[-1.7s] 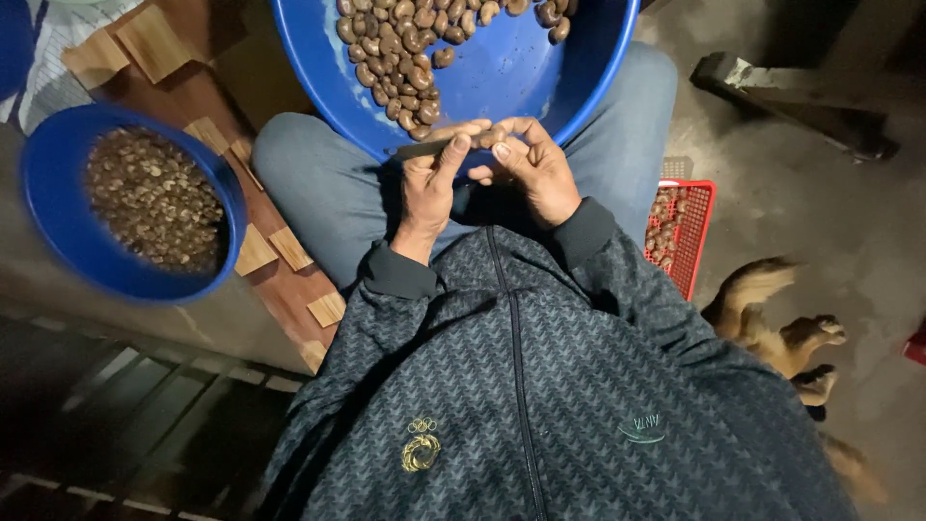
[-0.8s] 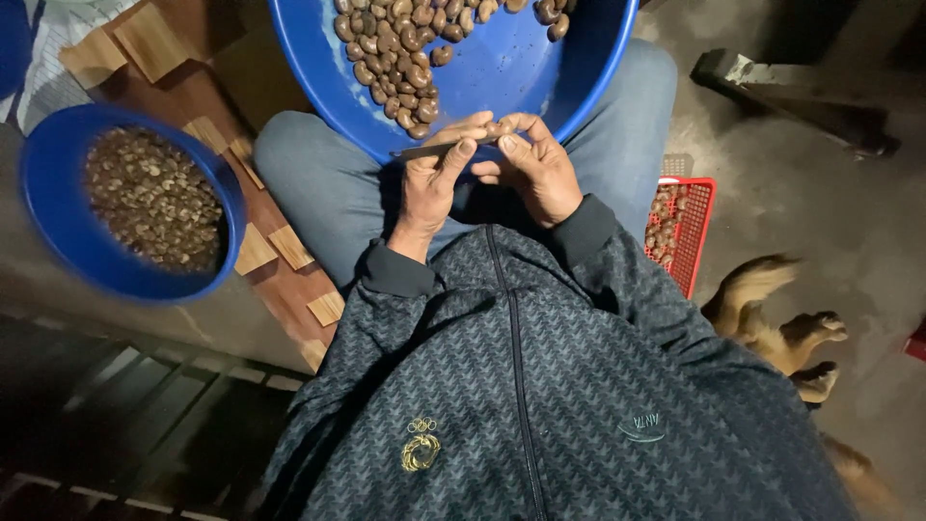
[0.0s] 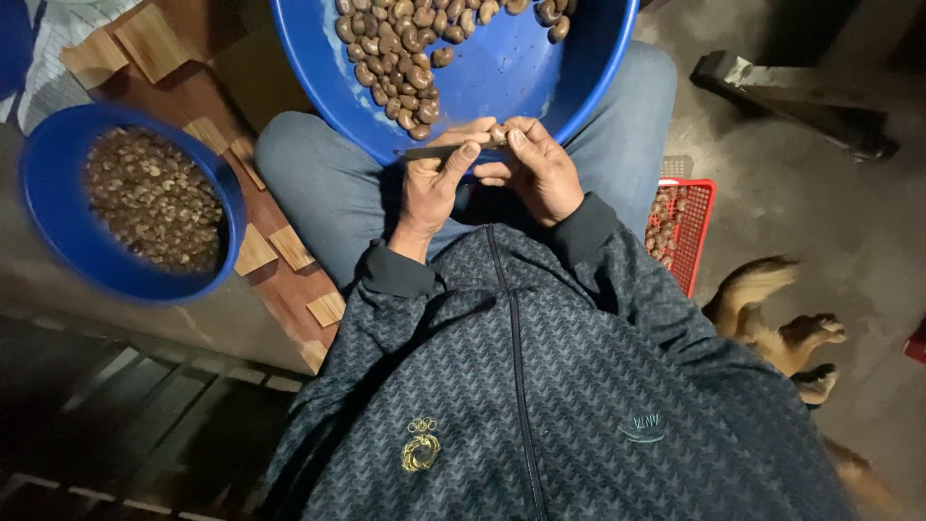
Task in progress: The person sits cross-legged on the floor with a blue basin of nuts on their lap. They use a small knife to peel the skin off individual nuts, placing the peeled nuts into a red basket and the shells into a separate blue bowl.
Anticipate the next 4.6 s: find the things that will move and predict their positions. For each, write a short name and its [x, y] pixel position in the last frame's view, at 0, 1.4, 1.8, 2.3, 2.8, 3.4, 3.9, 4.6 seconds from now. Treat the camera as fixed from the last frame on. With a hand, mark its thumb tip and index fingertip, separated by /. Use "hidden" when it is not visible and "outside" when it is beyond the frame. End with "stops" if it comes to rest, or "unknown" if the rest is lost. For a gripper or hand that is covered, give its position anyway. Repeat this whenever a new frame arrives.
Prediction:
small metal knife: [438, 149] [421, 136] [419, 134] [419, 140] [421, 135] [433, 138] [418, 134] [412, 130]
brown nut: hidden hidden hidden hidden hidden hidden [505, 69] [523, 80]
left hand: [473, 148]/[484, 139] [442, 130]/[453, 119] [441, 130]/[452, 121] [439, 136]/[452, 127] [440, 131]/[453, 119] [456, 131]/[467, 124] [437, 126]/[452, 112] [426, 122]/[438, 104]
right hand: [517, 132]/[507, 129] [750, 120]/[749, 118] [681, 224]/[673, 226] [595, 24]/[602, 4] [537, 41]/[541, 30] [544, 37]/[545, 23] [507, 79]/[506, 66] [524, 86]/[523, 66]

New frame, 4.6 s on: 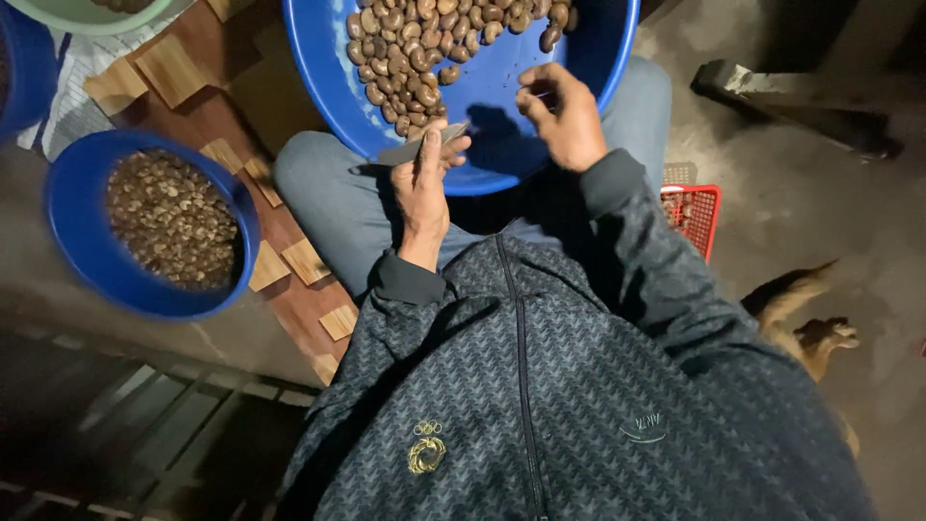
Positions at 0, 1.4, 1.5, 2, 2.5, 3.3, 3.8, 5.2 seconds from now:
small metal knife: [420, 146] [406, 151] [416, 147] [437, 155] stops
brown nut: [525, 95] [480, 111] [493, 121] [491, 139] stops
left hand: [433, 139]/[443, 121] [430, 137]/[439, 120] [439, 138]/[446, 121] [461, 143]/[474, 131] [458, 143]/[471, 133] [463, 147]/[470, 133] [464, 149]/[471, 135] [466, 150]/[476, 139]
right hand: [526, 101]/[525, 82] [492, 120]/[477, 103] [505, 130]/[491, 112] [495, 145]/[492, 129] [488, 151]/[490, 127] [496, 148]/[491, 128] [497, 145]/[486, 125] [502, 138]/[492, 136]

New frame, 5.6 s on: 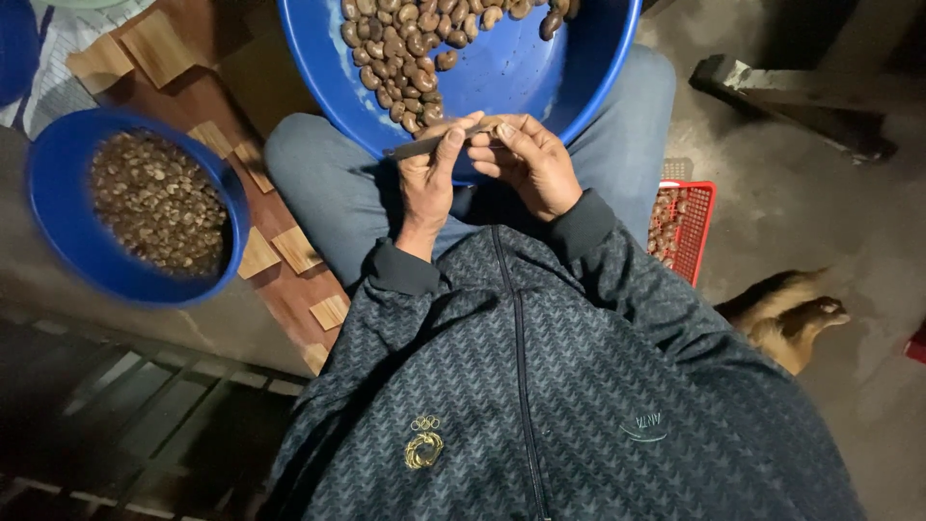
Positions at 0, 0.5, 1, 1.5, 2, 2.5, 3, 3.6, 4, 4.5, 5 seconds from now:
left hand: [459, 131]/[473, 122] [460, 132]/[475, 124] [460, 132]/[475, 126] [453, 128]/[470, 122] [449, 126]/[465, 118] [461, 131]/[475, 123] [454, 129]/[471, 124] [471, 137]/[483, 136] stops
right hand: [504, 124]/[490, 122] [491, 136]/[494, 118] [487, 143]/[493, 123] [484, 146]/[492, 125] [491, 138]/[493, 117] [497, 134]/[495, 114] [488, 143]/[489, 117] [482, 151]/[488, 123] [484, 151]/[489, 127] stops

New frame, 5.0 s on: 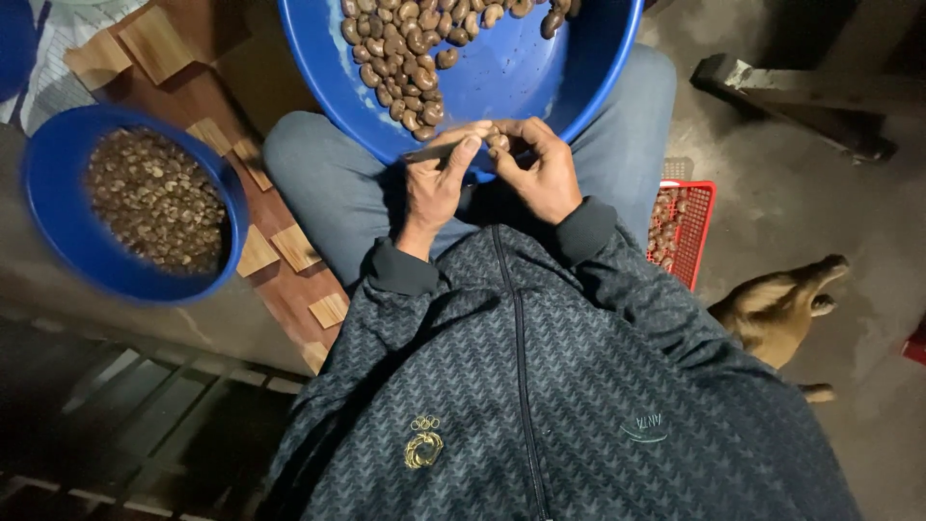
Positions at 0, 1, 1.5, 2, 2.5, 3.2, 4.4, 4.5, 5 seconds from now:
small metal knife: [443, 149] [426, 136] [421, 146] [432, 152] [410, 144] [409, 129] [414, 151] [411, 152] [417, 140]
left hand: [477, 138]/[486, 134] [441, 129]/[466, 127] [433, 138]/[446, 128] [453, 146]/[458, 127] [433, 139]/[445, 129] [433, 119]/[446, 112] [448, 130]/[459, 108] [447, 129]/[458, 105] [454, 124]/[461, 109]
right hand: [492, 153]/[493, 133] [793, 111]/[787, 108] [716, 218]/[713, 215] [775, 86]/[785, 63] [505, 55]/[504, 25] [491, 29]/[493, 2] [485, 129]/[491, 108] [487, 130]/[493, 108] [488, 121]/[482, 89]

